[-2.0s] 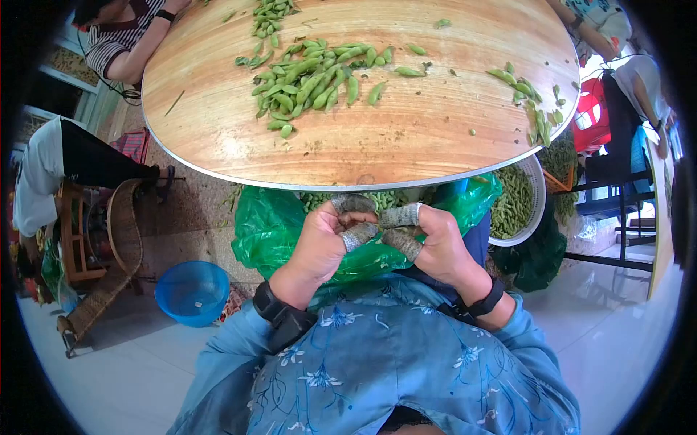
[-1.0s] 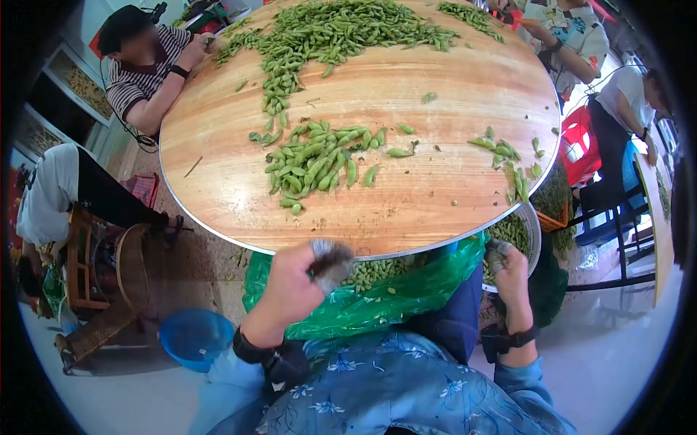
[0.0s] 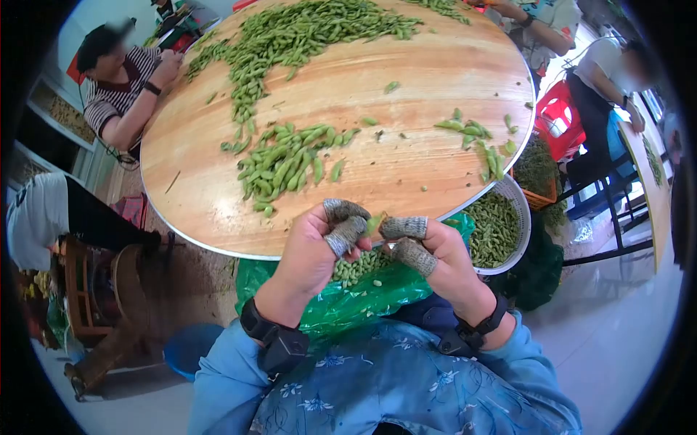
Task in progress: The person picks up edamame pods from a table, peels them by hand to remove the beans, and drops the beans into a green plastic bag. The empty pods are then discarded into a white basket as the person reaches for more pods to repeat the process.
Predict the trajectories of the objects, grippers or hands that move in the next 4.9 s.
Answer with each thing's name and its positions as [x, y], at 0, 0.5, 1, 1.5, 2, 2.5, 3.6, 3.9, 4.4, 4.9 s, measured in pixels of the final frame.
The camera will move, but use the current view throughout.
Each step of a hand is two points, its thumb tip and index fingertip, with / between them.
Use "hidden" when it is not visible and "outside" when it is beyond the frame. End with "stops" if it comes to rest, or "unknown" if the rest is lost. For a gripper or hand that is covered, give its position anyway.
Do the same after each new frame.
green edamame pod: [374, 224] [367, 242] [369, 242] [368, 247] [363, 265] hidden hidden hidden hidden hidden
green edamame pod: [338, 170] [338, 170] [338, 170] [338, 170] [338, 170] [338, 170] [365, 249] [368, 251] [369, 249] [363, 260]
left hand: [359, 224]/[361, 217] [349, 246]/[349, 238] [363, 259]/[355, 240] [362, 267]/[357, 253] [353, 267]/[357, 263] [352, 257]/[347, 238] [355, 253]/[354, 251] [360, 259]/[358, 254] [367, 268]/[361, 250] [342, 261]/[350, 264]
right hand: [398, 248]/[388, 231] [371, 251]/[363, 249] [375, 248]/[369, 243] [375, 262]/[368, 245] [370, 286]/[362, 269] [488, 236]/[490, 221] [376, 250]/[366, 248] [378, 253]/[368, 253] [382, 245]/[374, 242] [376, 265]/[370, 256]

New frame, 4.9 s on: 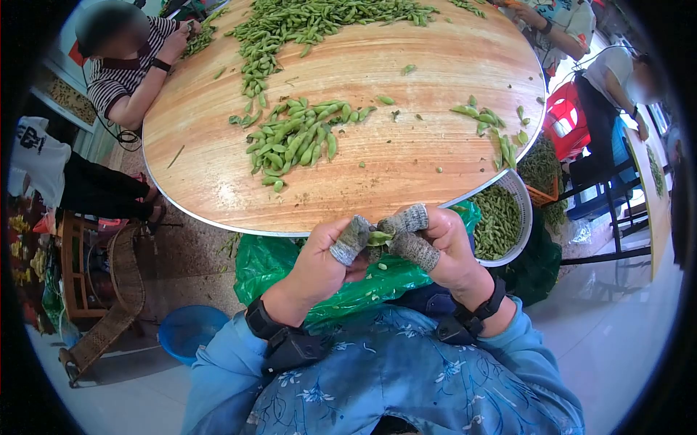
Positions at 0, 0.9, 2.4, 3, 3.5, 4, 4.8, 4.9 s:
green edamame pod: hidden hidden hidden hidden [330, 184] [358, 195] [339, 190] [334, 188]
left hand: [359, 237]/[368, 240] [367, 245]/[379, 244] [279, 192]/[268, 189] [302, 171]/[297, 161] [317, 196]/[312, 186] [342, 213]/[335, 200] [328, 203]/[325, 189] [321, 203]/[319, 189]
right hand: [396, 241]/[389, 233] [385, 254]/[384, 242] [502, 222]/[500, 209] [472, 235]/[471, 225] [410, 232]/[400, 222] [380, 217]/[366, 212] [354, 189]/[352, 170] [361, 184]/[361, 168]

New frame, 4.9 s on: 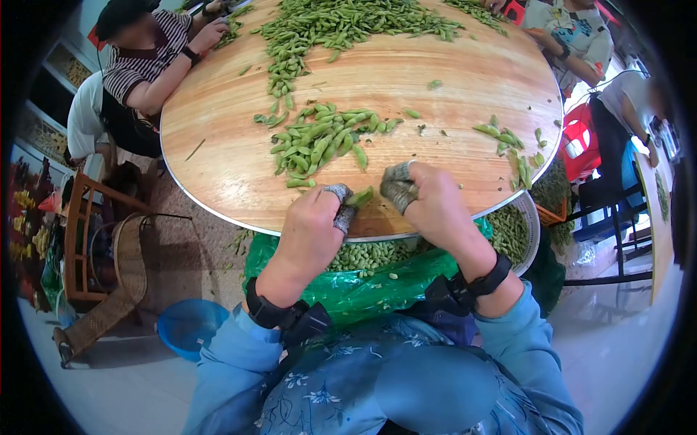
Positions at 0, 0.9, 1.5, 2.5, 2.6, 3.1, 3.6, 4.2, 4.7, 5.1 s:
green edamame pod: [360, 197] [377, 166] [377, 166] [377, 166] [377, 166] [377, 166] [375, 181] [372, 201] [368, 206] [376, 197]
green edamame pod: hidden [342, 194] [387, 211] [370, 222] [369, 228] [366, 263] hidden hidden hidden hidden
left hand: [346, 210]/[346, 196] [338, 210]/[335, 196] [366, 231]/[368, 216] [356, 232]/[357, 219] [345, 229]/[350, 218] [365, 257]/[371, 247] [393, 163]/[381, 152] [366, 216]/[362, 199] [361, 218]/[358, 198] [360, 214]/[356, 199]
right hand: [387, 195]/[388, 179] [394, 208]/[388, 188] [398, 223]/[387, 219] [381, 231]/[376, 225] [377, 237]/[371, 231] [387, 273]/[384, 263] [516, 231]/[515, 214] [385, 198]/[381, 189] [382, 204]/[375, 192] [391, 202]/[385, 199]

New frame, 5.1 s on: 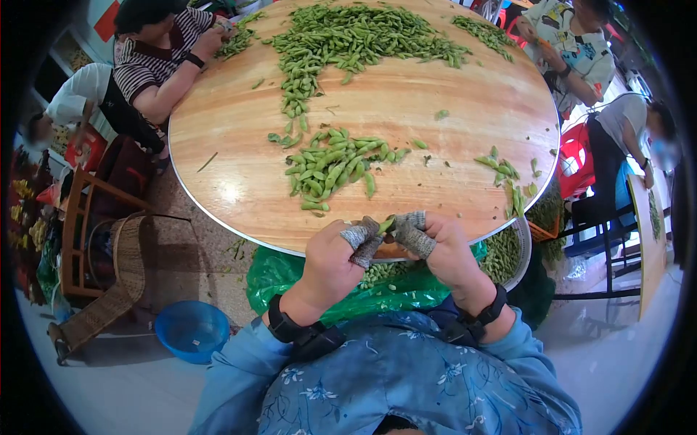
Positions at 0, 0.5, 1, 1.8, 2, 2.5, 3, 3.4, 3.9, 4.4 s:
green edamame pod: [386, 225] [390, 227] [378, 229] [390, 252] [394, 258] hidden hidden hidden hidden hidden
green edamame pod: [369, 184] [369, 184] [369, 184] [369, 184] [369, 184] [372, 188] [393, 223] [394, 234] stops
left hand: [372, 242]/[370, 229] [373, 248]/[376, 238] [367, 231]/[367, 226] [371, 251]/[378, 247] [375, 263]/[385, 257] [363, 187]/[365, 180] [385, 225]/[382, 228] [387, 238]/[385, 237] [391, 247]/[384, 231] [381, 235]/[386, 243]
right hand: [400, 232]/[394, 228] [399, 234]/[393, 232] [389, 235]/[386, 230] [395, 269]/[389, 256] [416, 262]/[412, 253] [499, 233]/[499, 223] [409, 229]/[401, 223] [408, 233]/[401, 230] [405, 228]/[401, 225] [406, 235]/[398, 228]

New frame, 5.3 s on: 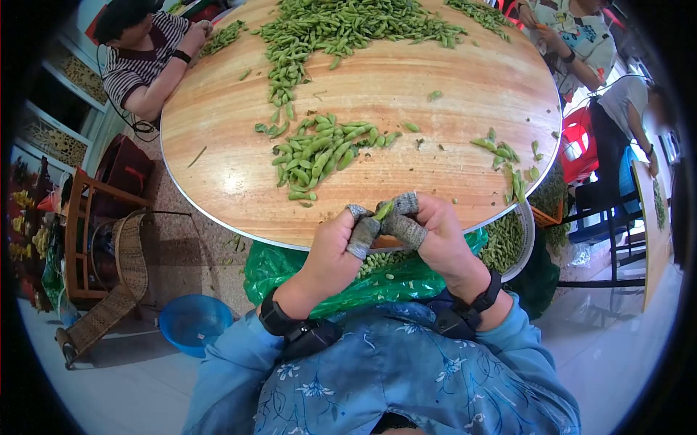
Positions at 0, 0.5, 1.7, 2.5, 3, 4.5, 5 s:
green edamame pod: [383, 211] [375, 224] hidden hidden hidden hidden hidden
green edamame pod: hidden hidden [344, 166] [373, 209] [376, 206] [371, 212] [381, 219]
left hand: [373, 235]/[373, 224] [367, 233]/[369, 236] [334, 182]/[338, 180] [358, 221]/[363, 225] [369, 220]/[362, 209] [363, 213]/[371, 206] [370, 226]/[371, 214]
right hand: [389, 222]/[384, 217] [384, 238]/[382, 224] [396, 207]/[388, 189] [385, 209]/[379, 204] [385, 212]/[381, 210] [386, 226]/[380, 212] [391, 223]/[390, 214]

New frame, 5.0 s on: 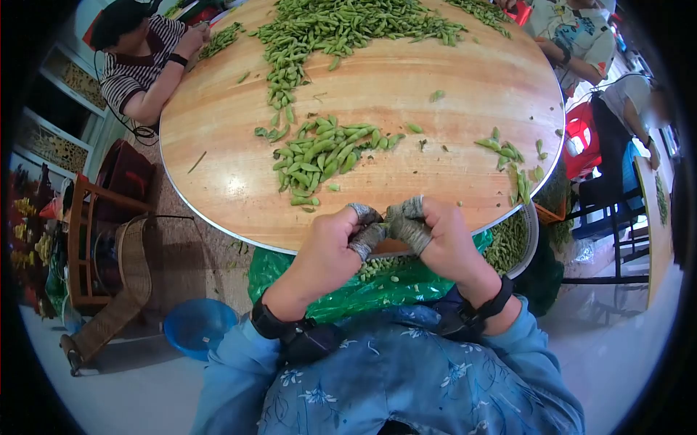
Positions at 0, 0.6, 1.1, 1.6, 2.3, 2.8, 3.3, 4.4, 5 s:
green edamame pod: [386, 225] [378, 225] [379, 217] [396, 209] [391, 215] [390, 214] [390, 219] [389, 213] [378, 229]
left hand: [375, 232]/[376, 220] [376, 232]/[380, 207] [372, 239]/[377, 198] [386, 229]/[384, 211] [386, 240]/[374, 230] [379, 240]/[373, 226] [380, 248]/[370, 239] [380, 228]/[381, 233] [363, 222]/[379, 228]
right hand: [396, 229]/[395, 220] [387, 226]/[389, 220] [421, 203]/[401, 209] [429, 194]/[409, 196] [409, 227]/[395, 224] [402, 226]/[392, 222] [402, 229]/[395, 234] [401, 235]/[396, 229] [404, 251]/[401, 241]

